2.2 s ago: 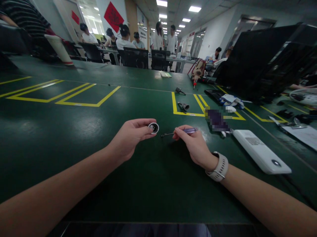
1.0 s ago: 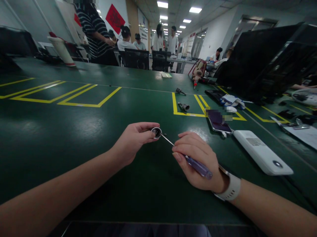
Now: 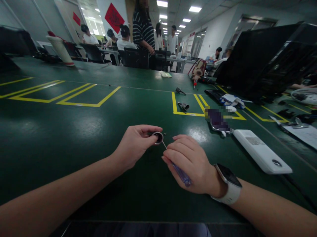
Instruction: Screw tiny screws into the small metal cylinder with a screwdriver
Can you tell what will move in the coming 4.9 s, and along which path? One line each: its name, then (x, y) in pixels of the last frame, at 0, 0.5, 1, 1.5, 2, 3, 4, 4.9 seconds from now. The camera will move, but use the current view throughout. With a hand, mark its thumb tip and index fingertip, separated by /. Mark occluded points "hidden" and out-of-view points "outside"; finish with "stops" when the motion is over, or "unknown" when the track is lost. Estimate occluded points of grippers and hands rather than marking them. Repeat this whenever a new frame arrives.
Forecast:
small metal cylinder: (158, 138) (157, 138) (157, 138) (153, 131) (154, 129) (153, 129) (158, 136) (152, 128)
purple-handled screwdriver: (176, 167) (179, 165) (177, 163) (192, 129) (184, 130) (192, 132) (182, 152) (186, 140)
left hand: (164, 137)/(164, 130) (162, 136)/(164, 130) (162, 136)/(164, 129) (158, 131)/(157, 125) (157, 130)/(155, 122) (158, 131)/(156, 122) (161, 134)/(164, 128) (155, 135)/(157, 126)
right hand: (166, 161)/(164, 162) (168, 161)/(163, 161) (169, 158)/(164, 158) (185, 128)/(181, 126) (178, 126)/(177, 130) (187, 128)/(182, 131) (171, 152)/(165, 149) (176, 138)/(171, 140)

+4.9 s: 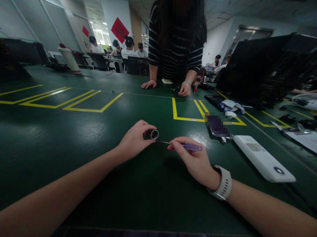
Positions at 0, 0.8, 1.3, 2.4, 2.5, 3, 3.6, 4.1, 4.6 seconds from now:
small metal cylinder: (152, 134) (152, 140) (158, 149) (157, 148) (157, 147) (157, 147) (158, 149) (156, 147) (155, 146)
purple-handled screwdriver: (183, 146) (178, 151) (185, 151) (181, 148) (183, 149) (180, 147) stops
left hand: (155, 141)/(157, 132) (159, 143)/(156, 141) (162, 148)/(160, 151) (164, 148)/(160, 151) (164, 148)/(160, 150) (164, 148)/(160, 151) (163, 149)/(161, 151) (164, 148)/(160, 150) (163, 147)/(159, 149)
right hand: (174, 145)/(169, 146) (172, 153)/(168, 150) (177, 152)/(171, 155) (180, 145)/(176, 147) (178, 149)/(173, 153) (180, 145)/(176, 146) (178, 149)/(174, 153) (181, 144)/(177, 146) (180, 146)/(177, 149)

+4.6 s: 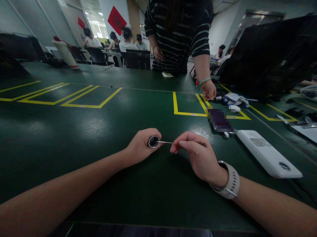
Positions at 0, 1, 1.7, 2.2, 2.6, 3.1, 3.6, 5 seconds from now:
purple-handled screwdriver: (180, 144) (185, 149) (178, 147) (175, 144) (177, 145) (175, 142) (180, 148) (175, 142)
right hand: (179, 142)/(176, 145) (177, 148)/(173, 153) (173, 146)/(167, 148) (175, 143)/(171, 144) (174, 146)/(168, 148) (178, 142)/(175, 143) (172, 148)/(166, 149) (177, 140)/(172, 141)

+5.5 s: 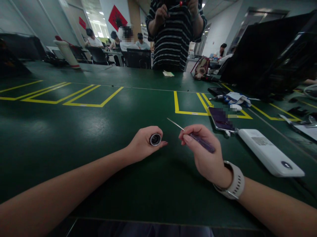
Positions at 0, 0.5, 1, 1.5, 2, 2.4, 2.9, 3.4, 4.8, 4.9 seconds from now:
small metal cylinder: (156, 140) (161, 146) (176, 123) (185, 104) (178, 100) stops
purple-handled screwdriver: (192, 136) (173, 147) (187, 126) (196, 105) (203, 92) (202, 91) (201, 90) (200, 89) (166, 134) (165, 135)
small metal cylinder: (219, 97) (219, 97) (219, 97) (219, 97) hidden hidden hidden hidden (152, 138) (152, 138)
left hand: (167, 144)/(161, 141) (163, 153)/(175, 137) (166, 150)/(172, 129) (165, 150)/(171, 136) (164, 147)/(170, 134) (163, 142)/(170, 131) (162, 141)/(170, 130) (164, 144)/(170, 134) (162, 145)/(166, 131) (161, 144)/(166, 133)
right hand: (185, 137)/(182, 133) (167, 154)/(164, 151) (181, 129)/(182, 127) (187, 107)/(188, 104) (202, 95)/(202, 93) (204, 94)/(205, 93) (207, 97)/(206, 97) (202, 97)/(203, 99) (161, 144)/(158, 139) (160, 148)/(157, 141)

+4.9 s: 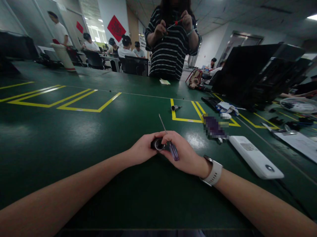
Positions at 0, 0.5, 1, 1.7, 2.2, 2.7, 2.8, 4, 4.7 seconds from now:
purple-handled screwdriver: (169, 142) (186, 143) (178, 153) (182, 144) (178, 143) (180, 147) (178, 145) (180, 143) (179, 142)
small metal cylinder: (158, 144) (155, 139) (156, 139) (155, 138) (156, 141) (156, 141) (156, 142) (158, 140) (159, 138)
left hand: (163, 150)/(168, 139) (165, 146)/(161, 139) (163, 141)/(156, 143) (160, 139)/(155, 141) (162, 140)/(156, 143) (160, 141)/(155, 144) (161, 141)/(156, 144) (160, 140)/(157, 143) (160, 138)/(157, 140)
right hand: (163, 154)/(162, 147) (180, 142)/(174, 142) (173, 155)/(170, 155) (176, 143)/(175, 144) (177, 142)/(176, 144) (173, 148)/(171, 149) (176, 145)/(175, 146) (177, 143)/(176, 144) (179, 140)/(179, 141)

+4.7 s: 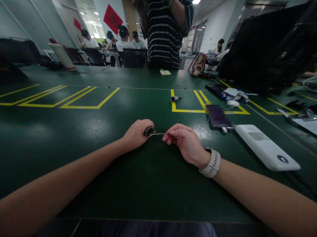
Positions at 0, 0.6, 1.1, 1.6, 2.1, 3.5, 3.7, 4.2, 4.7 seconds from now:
purple-handled screwdriver: (170, 134) (173, 137) (177, 135) (167, 141) (168, 139) (162, 133) (169, 134) (163, 133) (164, 135)
left hand: (153, 131)/(150, 134) (155, 133)/(149, 133) (154, 135)/(150, 135) (152, 134)/(149, 135) (149, 133)/(148, 135) (149, 134)/(147, 136) (148, 133)/(147, 134) stops
right hand: (170, 133)/(170, 134) (168, 136)/(167, 138) (173, 135)/(172, 137) (161, 143)/(158, 144) (161, 142)/(158, 142) (166, 134)/(160, 132) (165, 135)/(158, 134) (165, 134)/(160, 133) (169, 133)/(164, 134)

